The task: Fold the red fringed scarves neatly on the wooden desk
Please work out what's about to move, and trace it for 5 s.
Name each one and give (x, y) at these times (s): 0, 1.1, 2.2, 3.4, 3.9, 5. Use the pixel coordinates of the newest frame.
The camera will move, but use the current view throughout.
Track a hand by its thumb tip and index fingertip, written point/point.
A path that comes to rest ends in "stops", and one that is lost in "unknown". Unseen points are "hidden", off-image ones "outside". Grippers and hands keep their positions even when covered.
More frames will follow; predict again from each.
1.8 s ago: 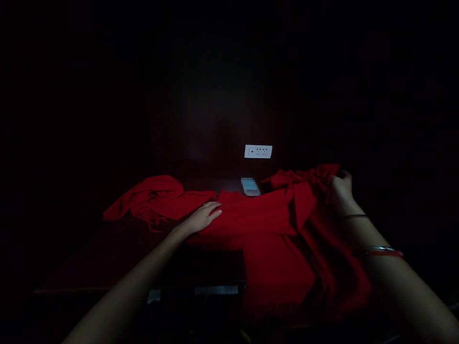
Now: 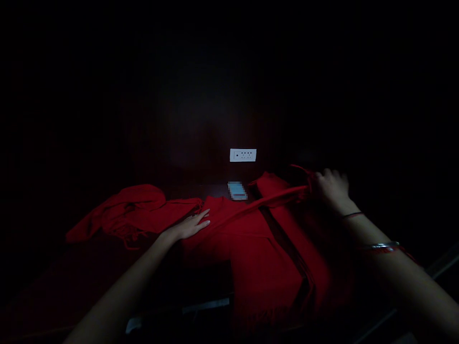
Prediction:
red fringed scarf: (247, 229) (248, 229) (250, 223) (236, 237) (239, 233) (249, 235)
left hand: (210, 222)/(210, 210) (209, 227)/(209, 213) (203, 206)/(209, 206) (196, 210)/(200, 200) (212, 211)/(216, 206) (218, 227)/(218, 213)
right hand: (318, 183)/(317, 183) (292, 194)/(291, 197) (220, 252)/(211, 242) (236, 216)/(230, 211) (237, 202)/(232, 202) (284, 203)/(279, 200)

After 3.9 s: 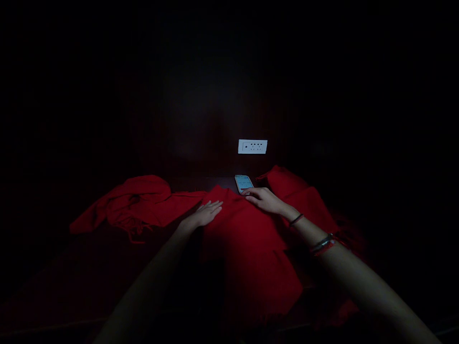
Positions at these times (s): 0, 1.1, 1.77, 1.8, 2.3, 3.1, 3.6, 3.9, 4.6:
red fringed scarf: (247, 231) (258, 234) (251, 235) (249, 235) (255, 226) (251, 228) (247, 242) (250, 242) (251, 236)
left hand: (218, 206)/(222, 200) (225, 224)/(225, 208) (219, 208)/(223, 201) (219, 209)/(223, 202) (217, 209)/(221, 206) (212, 210)/(217, 205) (234, 227)/(235, 212) (237, 243)/(241, 219) (245, 215)/(245, 201)
right hand: (247, 199)/(241, 197) (300, 202)/(293, 198) (259, 218)/(253, 210) (256, 227)/(249, 216) (231, 257)/(230, 255) (220, 265)/(218, 266) (256, 228)/(255, 214) (260, 221)/(260, 211) (281, 206)/(277, 197)

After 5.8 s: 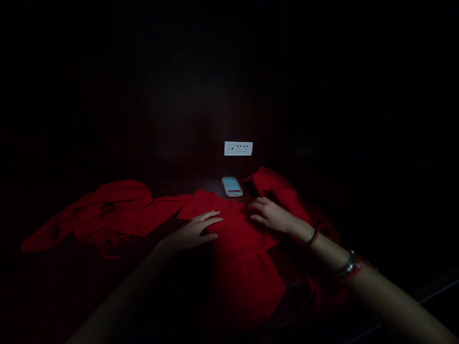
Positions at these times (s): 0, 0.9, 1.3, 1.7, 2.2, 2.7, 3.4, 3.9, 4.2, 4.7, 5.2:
red fringed scarf: (238, 239) (242, 236) (233, 252) (240, 248) (238, 246) (239, 250) (239, 252) (238, 248) (235, 253) (238, 244) (224, 232)
left hand: (216, 234)/(222, 218) (203, 215)/(208, 212) (218, 230)/(222, 216) (219, 227)/(221, 213) (220, 241)/(220, 214) (224, 252)/(226, 222) (222, 252)/(223, 223) (216, 234)/(217, 217) (218, 247)/(220, 223) (207, 225)/(204, 212) (193, 194)/(194, 191)
right hand: (254, 217)/(251, 210) (215, 274)/(213, 274) (234, 242)/(234, 225) (250, 214)/(247, 207) (252, 203)/(250, 201) (241, 230)/(244, 215) (242, 245)/(244, 223) (235, 223)/(240, 206) (229, 239)/(232, 221) (230, 203)/(229, 199) (218, 197)/(217, 197)

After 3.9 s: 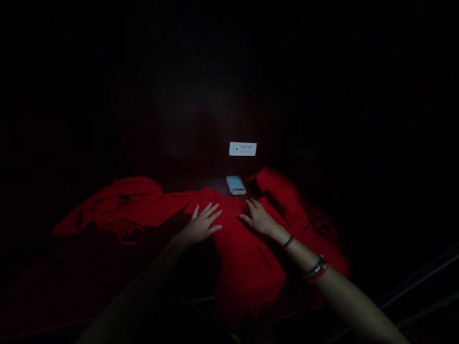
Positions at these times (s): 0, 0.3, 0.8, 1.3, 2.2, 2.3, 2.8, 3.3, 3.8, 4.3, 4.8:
red fringed scarf: (242, 241) (239, 245) (242, 238) (229, 227) (230, 227) (230, 225) (231, 230) (230, 231) (230, 231) (233, 234) (240, 240)
left hand: (222, 227)/(223, 212) (224, 239)/(225, 217) (213, 219)/(210, 207) (200, 190)/(200, 188) (202, 187)/(203, 182) (202, 187)/(203, 183) (197, 212)/(197, 199) (196, 219)/(203, 213) (192, 218)/(200, 214) (198, 222)/(200, 208) (213, 220)/(214, 208)
right hand: (239, 218)/(244, 202) (234, 232)/(237, 216) (235, 200)/(234, 196) (223, 195)/(221, 194) (222, 195)/(217, 192) (219, 193)/(214, 190) (212, 203)/(213, 195) (204, 210)/(202, 202) (206, 206)/(206, 197) (209, 206)/(211, 195) (224, 217)/(226, 205)

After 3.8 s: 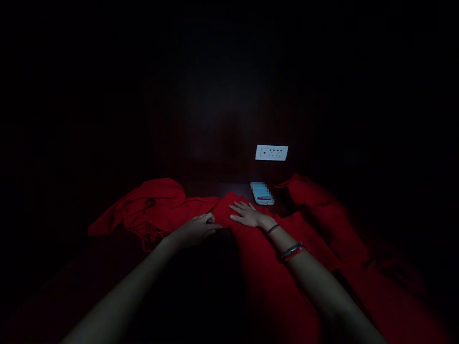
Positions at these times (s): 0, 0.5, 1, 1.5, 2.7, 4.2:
red fringed scarf: (257, 250) (260, 255) (269, 265) (273, 258) (268, 261) (268, 264)
left hand: (214, 231)/(223, 226) (221, 235)/(223, 218) (237, 235)/(239, 220) (250, 226)/(245, 227) (244, 239)/(249, 225) (237, 224)/(236, 218)
right hand: (230, 218)/(230, 206) (233, 218)/(235, 204) (251, 233)/(252, 218) unknown

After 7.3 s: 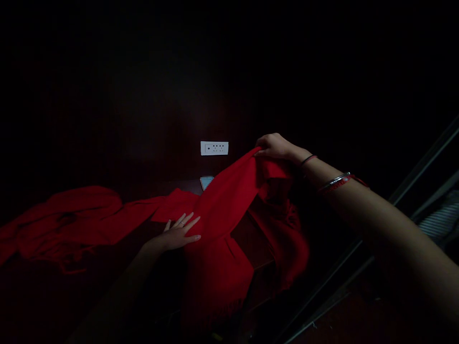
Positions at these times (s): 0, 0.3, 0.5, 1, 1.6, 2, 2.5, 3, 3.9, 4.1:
red fringed scarf: (222, 218) (223, 220) (220, 232) (216, 241) (215, 244) (217, 241) (221, 226) (230, 200) (248, 151) (212, 158)
right hand: (257, 155)/(256, 150) (270, 154)/(261, 149) (251, 182)/(246, 179) (216, 214)/(221, 208) (218, 216)/(222, 204) (210, 212)/(216, 196) (206, 190)/(210, 170) unknown

